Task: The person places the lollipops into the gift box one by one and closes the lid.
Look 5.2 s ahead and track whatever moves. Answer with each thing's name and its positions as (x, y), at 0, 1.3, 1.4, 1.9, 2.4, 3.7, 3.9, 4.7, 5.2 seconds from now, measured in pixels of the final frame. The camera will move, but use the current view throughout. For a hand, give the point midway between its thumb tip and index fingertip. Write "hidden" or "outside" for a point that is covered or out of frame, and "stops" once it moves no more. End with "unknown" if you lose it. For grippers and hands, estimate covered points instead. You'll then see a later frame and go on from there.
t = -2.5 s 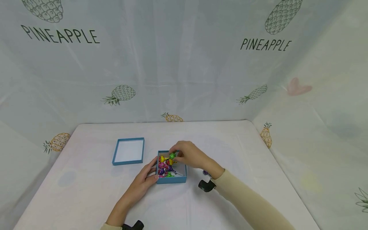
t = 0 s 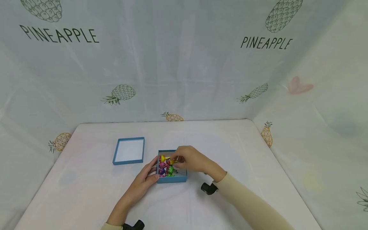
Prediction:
purple lollipop: hidden (206, 171) (206, 171) (203, 163) (191, 157) (170, 167) (170, 168) (170, 172) (170, 172)
right hand: (173, 165) (207, 174) (207, 174) (204, 167) (190, 161) (170, 172) (170, 173) (170, 176) (170, 176)

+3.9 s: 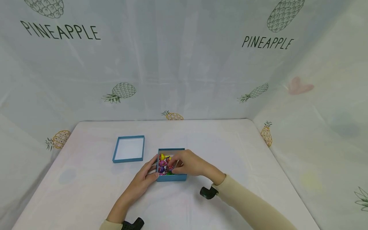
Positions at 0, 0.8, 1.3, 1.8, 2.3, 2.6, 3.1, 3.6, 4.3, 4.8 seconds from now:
blue gift box lid: (129, 149) (129, 149) (129, 149) (129, 149) (129, 149) (129, 149) (129, 149) (130, 149) (130, 145) (141, 136)
left hand: (158, 166) (158, 166) (158, 166) (157, 166) (134, 147) (116, 136) (106, 137) (111, 140) (114, 134) (125, 126)
right hand: (170, 171) (170, 175) (171, 175) (175, 162) (172, 145) (157, 139) (140, 140) (139, 143) (140, 138) (153, 128)

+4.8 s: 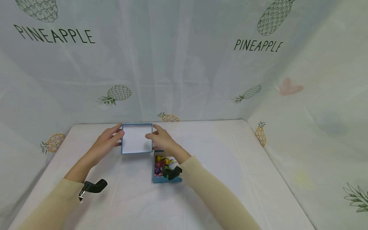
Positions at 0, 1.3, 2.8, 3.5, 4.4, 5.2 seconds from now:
blue gift box lid: (137, 138) (166, 134) (168, 147) (168, 153) (167, 160) (168, 163)
left hand: (120, 128) (151, 128) (154, 151) (154, 158) (154, 168) (154, 170)
right hand: (148, 130) (180, 126) (182, 149) (182, 159) (182, 167) (182, 172)

